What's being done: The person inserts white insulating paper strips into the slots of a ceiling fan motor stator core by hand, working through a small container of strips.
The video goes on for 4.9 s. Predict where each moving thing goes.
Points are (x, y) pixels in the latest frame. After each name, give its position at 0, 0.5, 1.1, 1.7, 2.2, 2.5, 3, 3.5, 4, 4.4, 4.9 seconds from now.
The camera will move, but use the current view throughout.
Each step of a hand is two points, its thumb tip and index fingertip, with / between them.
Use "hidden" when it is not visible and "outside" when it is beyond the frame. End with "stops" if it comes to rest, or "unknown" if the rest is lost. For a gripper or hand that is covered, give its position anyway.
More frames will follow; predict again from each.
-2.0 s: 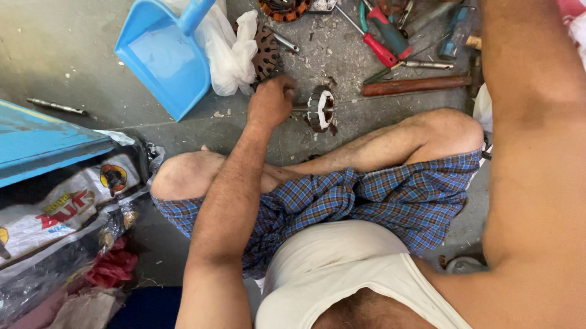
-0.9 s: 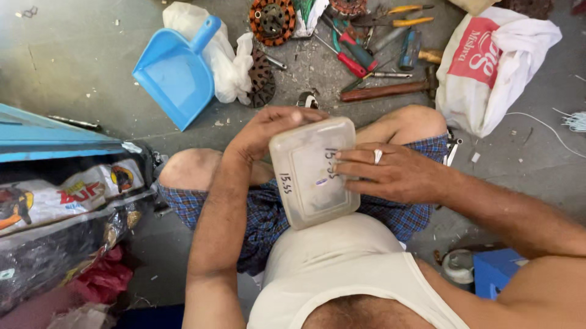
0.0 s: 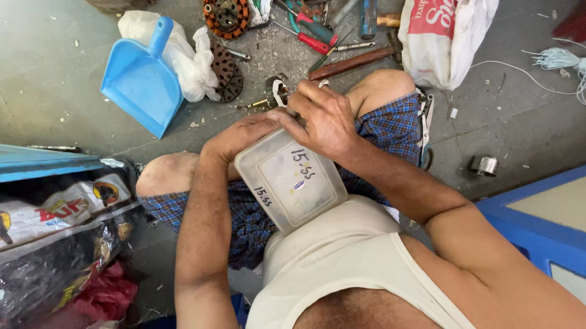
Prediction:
clear plastic container of paper strips: (293, 181) (289, 195) (258, 180) (258, 148) (251, 32) (289, 10) (298, 44) stops
translucent lid marked 15.55: (291, 178) (289, 193) (269, 203) (233, 228) outside outside outside outside hidden hidden hidden
stator core with shaft and white insulation: (277, 91) (277, 91) (277, 91) (277, 91) (277, 91) (277, 91) (277, 91) (272, 97) (272, 102) stops
white insulating paper strip: hidden hidden hidden hidden hidden hidden hidden hidden (284, 102) (284, 117) (287, 120)
left hand: (276, 121)/(290, 120) (274, 145)/(282, 141) (256, 141)/(272, 119) (242, 114)/(255, 102) (212, 49)/(198, 35) (255, 34)/(244, 22) (286, 61)/(265, 51) (279, 89)/(270, 91) (262, 104)/(271, 104) (279, 121)/(278, 114) (283, 123)/(282, 120)
right hand: (273, 117)/(294, 111) (253, 129)/(280, 131) (224, 174)/(245, 152) (236, 238)/(253, 208) outside outside (322, 50)/(314, 35) (307, 28)/(308, 16) (291, 98)/(288, 93) (291, 118)/(290, 113) (292, 119)/(294, 119)

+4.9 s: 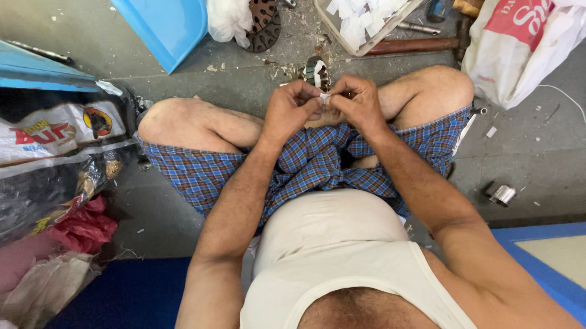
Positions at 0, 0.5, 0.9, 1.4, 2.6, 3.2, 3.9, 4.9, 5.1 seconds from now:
stator core with shaft and white insulation: (316, 73) (316, 73) (311, 80) (307, 79) stops
white insulating paper strip: (324, 98) (320, 99) (316, 81) hidden hidden hidden hidden hidden hidden
left hand: (320, 100)/(319, 96) (312, 96)/(310, 95) (314, 93)/(300, 84) (312, 93)/(300, 84) (311, 93)/(299, 85) (310, 93)/(300, 83) stops
right hand: (329, 97)/(332, 98) (324, 104)/(321, 91) (316, 82)/(318, 74) (316, 82)/(315, 75) (313, 81)/(317, 75) (313, 87)/(316, 79) (314, 83)/(315, 76) (312, 81)/(314, 74) (311, 79)/(312, 72)

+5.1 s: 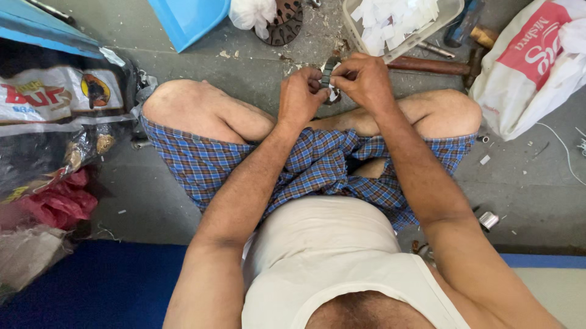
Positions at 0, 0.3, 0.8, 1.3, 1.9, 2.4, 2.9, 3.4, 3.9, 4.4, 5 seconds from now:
stator core with shaft and white insulation: (330, 78) (327, 76) (328, 77) (327, 73) (329, 76) (349, 79) (348, 77) (348, 71) (349, 71) (338, 76) (338, 75)
left hand: (327, 92)/(320, 79) (326, 91)/(317, 76) (325, 92)/(317, 74) (328, 88)/(318, 76) (328, 90)/(320, 80) (345, 98)/(341, 81) (350, 100)/(341, 75) (349, 91)/(343, 75) (345, 94)/(341, 81) (327, 88)/(320, 75) (329, 89)/(320, 76)
right hand: (332, 80)/(334, 73) (331, 79)/(332, 73) (330, 81)/(331, 73) (332, 89)/(329, 76) (335, 87)/(332, 75) (362, 86)/(361, 81) (361, 86)/(361, 80) (356, 87)/(356, 77) (356, 94)/(355, 79) (367, 79)/(364, 67) (392, 45)/(395, 34)

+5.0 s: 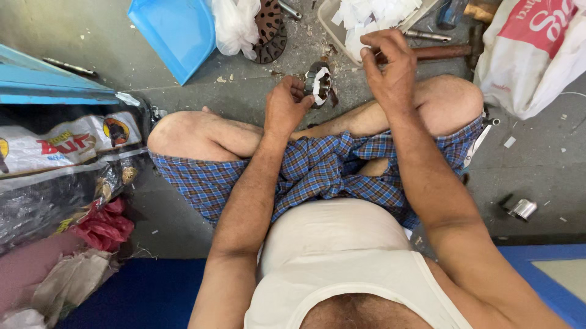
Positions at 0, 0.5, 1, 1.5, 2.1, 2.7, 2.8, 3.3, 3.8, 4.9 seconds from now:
stator core with shaft and white insulation: (318, 84) (316, 79) (318, 71) (320, 75) (322, 66) (322, 66) (322, 66) (322, 77) (317, 77) (312, 79)
white insulating paper strip: hidden hidden hidden (372, 8) (330, 83) (324, 96) (323, 95) (325, 74) (318, 79) (316, 78)
left hand: (312, 98)/(302, 88) (315, 91)/(300, 74) (317, 91)/(305, 88) (319, 97)/(302, 86) (324, 85)/(324, 81) (318, 91)/(312, 91) (318, 91)/(313, 91) (322, 90)/(307, 81) (317, 90)/(305, 81) (316, 88)/(306, 83)
right hand: (363, 49)/(361, 38) (368, 36)/(369, 16) (361, 48)/(364, 36) (373, 14)/outside (336, 83)/(336, 78) (327, 104)/(323, 86) (327, 102)/(324, 85) (329, 80)/(332, 70) (320, 78)/(322, 72) (317, 81)/(318, 65)

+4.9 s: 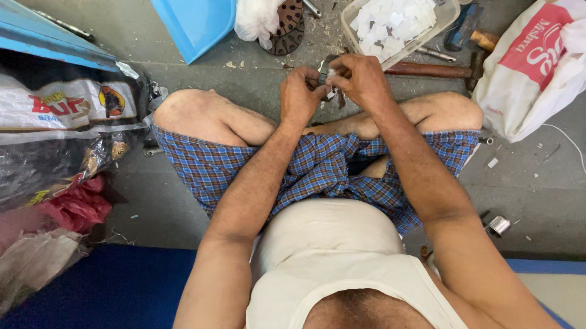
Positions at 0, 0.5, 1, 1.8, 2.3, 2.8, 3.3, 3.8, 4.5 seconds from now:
right hand: (330, 80)/(333, 64) (336, 79)/(337, 71) (331, 79)/(334, 70) (330, 84)/(333, 77) (330, 83)/(333, 75) (333, 82)/(334, 76) (331, 80)/(332, 75) stops

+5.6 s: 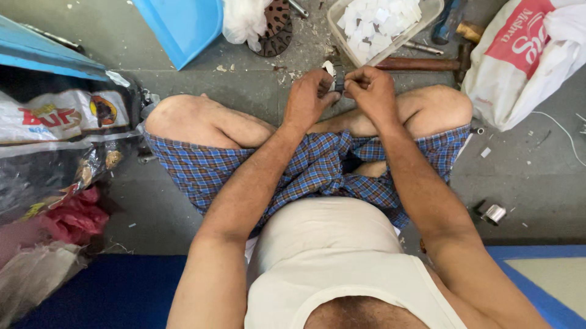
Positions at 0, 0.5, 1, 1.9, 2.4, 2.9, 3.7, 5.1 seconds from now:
stator core with shaft and white insulation: (335, 79) (335, 76) (331, 77) (323, 70) (314, 67) (318, 66) (320, 66) (323, 60)
left hand: (337, 97)/(328, 82) (338, 93)/(333, 80) (338, 91)/(335, 78) (320, 87)/(316, 70) (310, 81)/(302, 71) (313, 82)/(305, 68) (318, 80)/(304, 65) (303, 60)/(303, 54)
right hand: (344, 85)/(344, 79) (345, 88)/(346, 73) (343, 88)/(345, 73) (326, 80)/(332, 67) (318, 84)/(322, 63) (319, 84)/(321, 64) (348, 67)/(357, 45) unknown

